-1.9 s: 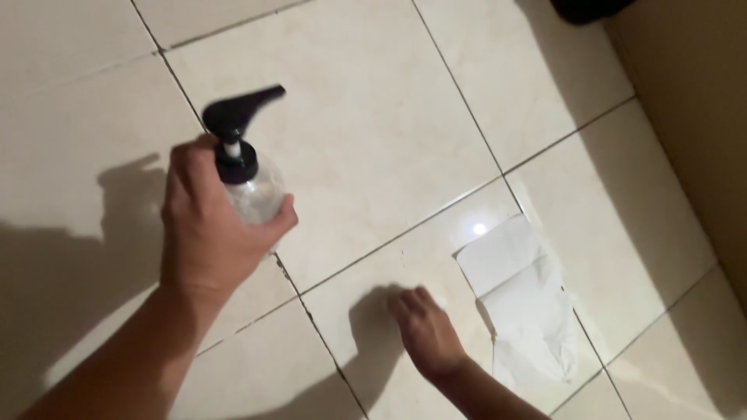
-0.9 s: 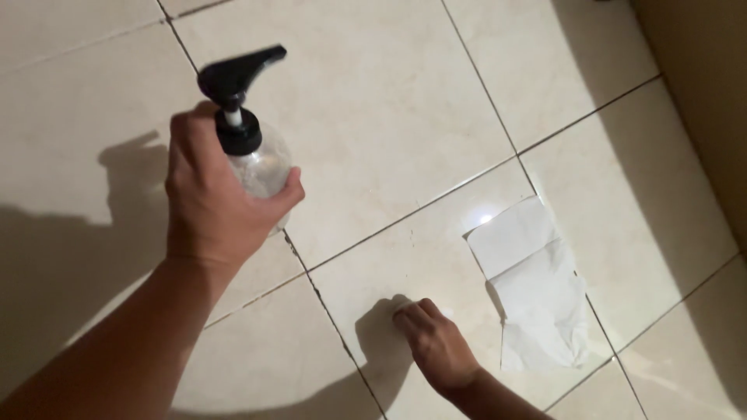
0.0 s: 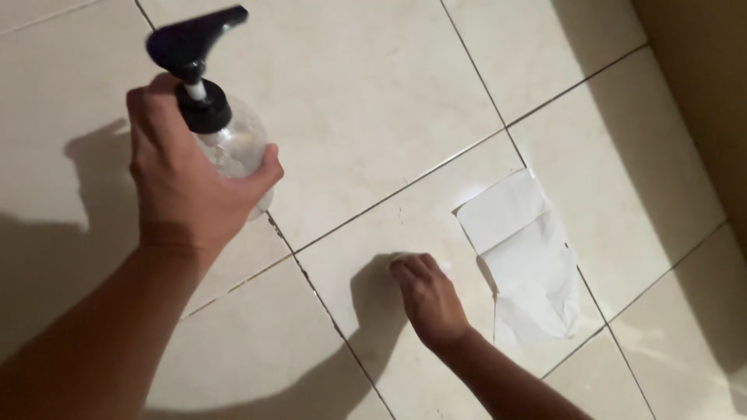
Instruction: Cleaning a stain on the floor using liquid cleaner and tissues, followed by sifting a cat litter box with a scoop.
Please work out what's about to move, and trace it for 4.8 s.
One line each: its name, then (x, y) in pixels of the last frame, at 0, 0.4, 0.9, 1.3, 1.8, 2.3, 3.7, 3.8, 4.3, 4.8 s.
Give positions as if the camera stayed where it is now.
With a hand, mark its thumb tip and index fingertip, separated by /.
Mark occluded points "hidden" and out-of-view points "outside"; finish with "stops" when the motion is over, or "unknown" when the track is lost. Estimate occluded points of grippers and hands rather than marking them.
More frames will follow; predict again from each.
clear pump bottle with black top: (222, 132) (221, 143) (217, 142) (229, 141) (230, 143) (231, 120) (257, 119) (284, 161) (380, 286) (423, 291)
crumpled tissue with yellow-brown stain: (402, 260) (399, 298) (412, 345) (429, 371) outside (419, 398) (476, 144) stops
flat creased white tissue: (519, 254) (519, 254) (519, 254) (519, 254) (519, 254) (519, 254) (527, 285) (537, 299) (556, 330) (550, 323)
left hand: (267, 150)/(184, 93) (266, 160)/(186, 101) (265, 155)/(174, 99) (260, 156)/(187, 96) (268, 163)/(194, 97) (272, 148)/(189, 73) (289, 152)/(230, 73) (318, 189)/(272, 58) (410, 321)/(374, 174) (449, 318)/(458, 173)
right hand: (406, 284)/(390, 277) (400, 320)/(383, 302) (404, 368)/(395, 358) (423, 397)/(413, 384) (425, 407)/(418, 399) (420, 396)/(419, 392) (519, 266)/(523, 263) (534, 285)/(538, 284) (550, 343)/(563, 349) (524, 348)/(533, 346)

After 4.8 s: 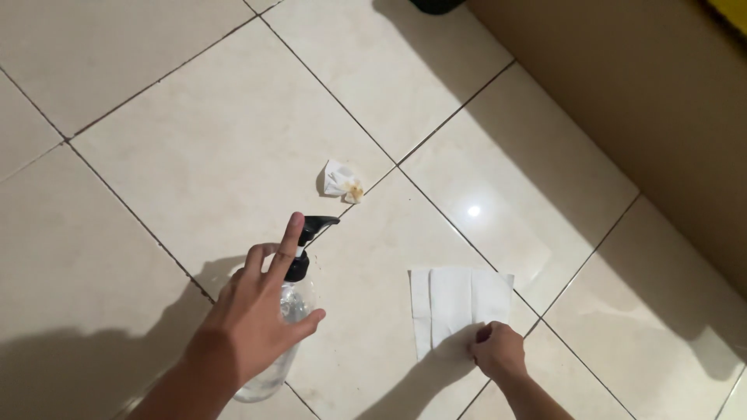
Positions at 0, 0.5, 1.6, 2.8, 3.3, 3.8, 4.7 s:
clear pump bottle with black top: (287, 303) (285, 302) (270, 318) (271, 274) (190, 195) (102, 134) (102, 107)
white tissue sheet: hidden hidden (437, 353) (406, 296) (403, 147) (380, 134) (265, 193)
flat creased white tissue: (458, 310) (467, 331) (430, 316) stops
left hand: (318, 319)/(294, 211) (318, 316)/(288, 212) (315, 319)/(320, 240) (294, 289)/(297, 207) (222, 217)/(183, 114) (154, 158)/(19, 39) (156, 123)/(36, 13)
right hand: (473, 344)/(482, 341) (504, 354)/(509, 359) (467, 333)/(453, 345) (410, 284)/(415, 295) (408, 164)/(420, 159) (379, 133)/(377, 135) (271, 226)/(265, 208)

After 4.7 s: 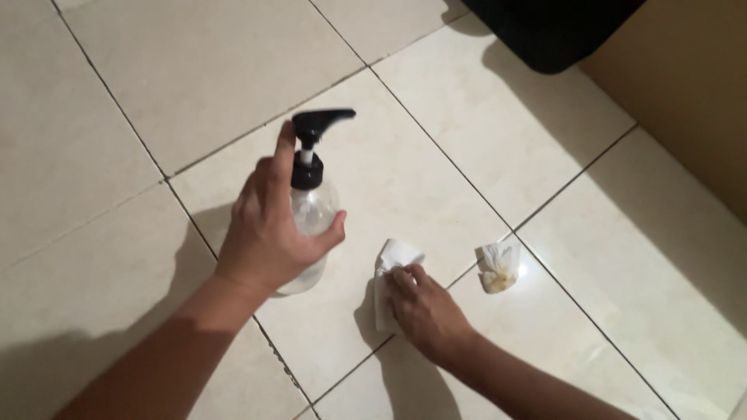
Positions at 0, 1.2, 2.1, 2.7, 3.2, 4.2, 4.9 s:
clear pump bottle with black top: (307, 204) (344, 211) (357, 217) (363, 217) (360, 218) (355, 215) (351, 212)
white tissue sheet: (394, 274) (425, 314) (442, 323) (450, 350) (446, 345) (445, 326) (445, 331)
left hand: (339, 215)/(285, 123) (368, 221)/(339, 140) (383, 223)/(354, 143) (391, 225)/(361, 141) (391, 227)/(354, 145) (387, 217)/(349, 142) (383, 212)/(341, 140)
right hand: (402, 312)/(393, 290) (428, 355)/(411, 329) (437, 356)/(426, 332) (446, 381)/(437, 358) (445, 375)/(438, 353) (441, 346)/(441, 335) (444, 350)/(438, 338)

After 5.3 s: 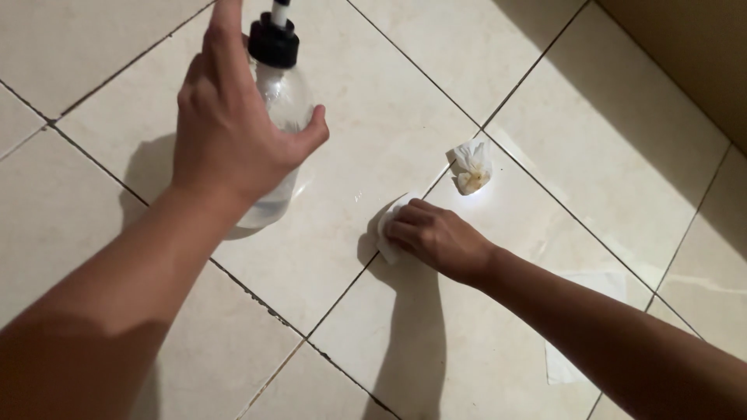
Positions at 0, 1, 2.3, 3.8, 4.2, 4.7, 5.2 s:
clear pump bottle with black top: (274, 107) (274, 109) (275, 104) (259, 100) (256, 99) (259, 95) (248, 96)
white tissue sheet: (394, 224) (400, 208) (372, 199) (366, 204) (357, 217) (352, 190) (365, 173)
left hand: (310, 113)/(228, 1) (316, 115)/outside (317, 112)/outside (304, 112)/outside (301, 108)/outside (300, 106)/outside (293, 104)/outside
right hand: (401, 249)/(390, 235) (404, 228)/(400, 218) (377, 206)/(377, 203) (376, 208)/(374, 202) (373, 228)/(365, 221) (365, 228)/(352, 220) (370, 179)/(366, 168)

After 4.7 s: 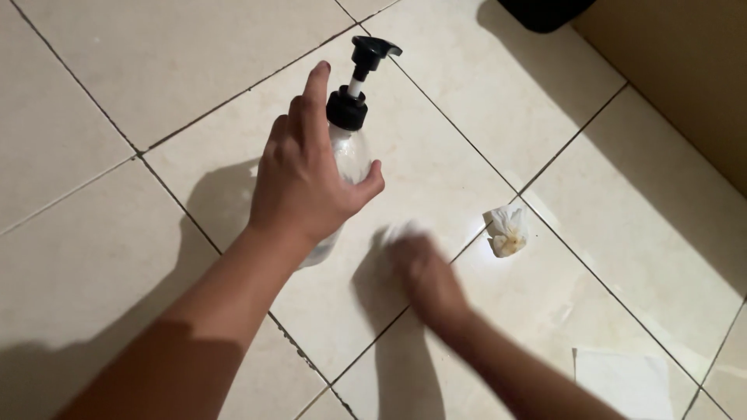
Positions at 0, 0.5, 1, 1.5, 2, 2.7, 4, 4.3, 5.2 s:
clear pump bottle with black top: (342, 154) (334, 155) (335, 155) (336, 152) (334, 159) (329, 162) (347, 169) (346, 167) (353, 165)
crumpled tissue with yellow-brown stain: (505, 231) (505, 231) (505, 231) (505, 231) (505, 231) (533, 226) (514, 164) stops
white tissue sheet: (399, 238) (414, 223) (421, 242) (432, 234) (452, 248) (537, 265) (465, 242) (453, 250) (470, 180)
left hand: (373, 165)/(319, 63) (368, 163)/(306, 70) (369, 164)/(307, 66) (370, 162)/(312, 61) (368, 169)/(314, 72) (364, 167)/(307, 68) (378, 170)/(329, 70) (379, 169)/(329, 69) (386, 171)/(334, 75)
right hand: (407, 276)/(396, 266) (418, 230)/(416, 218) (429, 243)/(414, 246) (434, 244)/(429, 246) (441, 276)/(424, 262) (537, 260)/(537, 274) (491, 243)/(489, 241) (483, 253)/(465, 245) (469, 186)/(467, 188)

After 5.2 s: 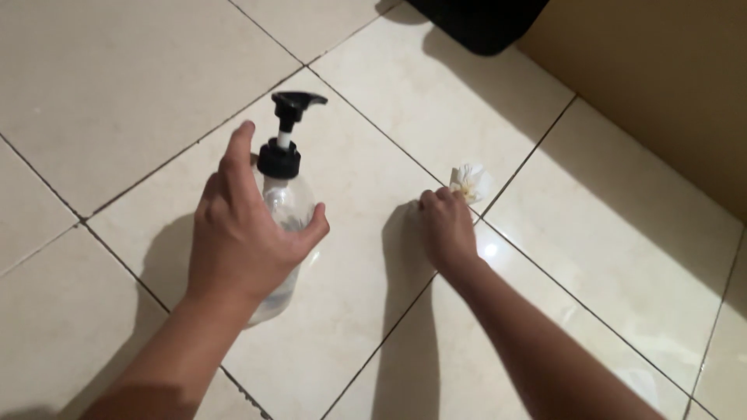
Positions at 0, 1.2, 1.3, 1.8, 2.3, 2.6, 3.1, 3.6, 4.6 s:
clear pump bottle with black top: (280, 207) (258, 271) (264, 286) (281, 365) (298, 379) (311, 384) (327, 405) outside outside
white tissue sheet: (425, 205) outside outside (405, 390) outside outside outside outside outside
left hand: (319, 208)/(246, 122) (305, 262)/(239, 162) (309, 276)/(239, 185) (326, 375)/(279, 253) (342, 391)/(304, 267) (348, 402)/(328, 274) outside/(360, 285) outside/(456, 370) outside/(485, 394)
right hand: (424, 212)/(423, 214) outside outside (425, 414)/(407, 398) outside outside outside outside outside

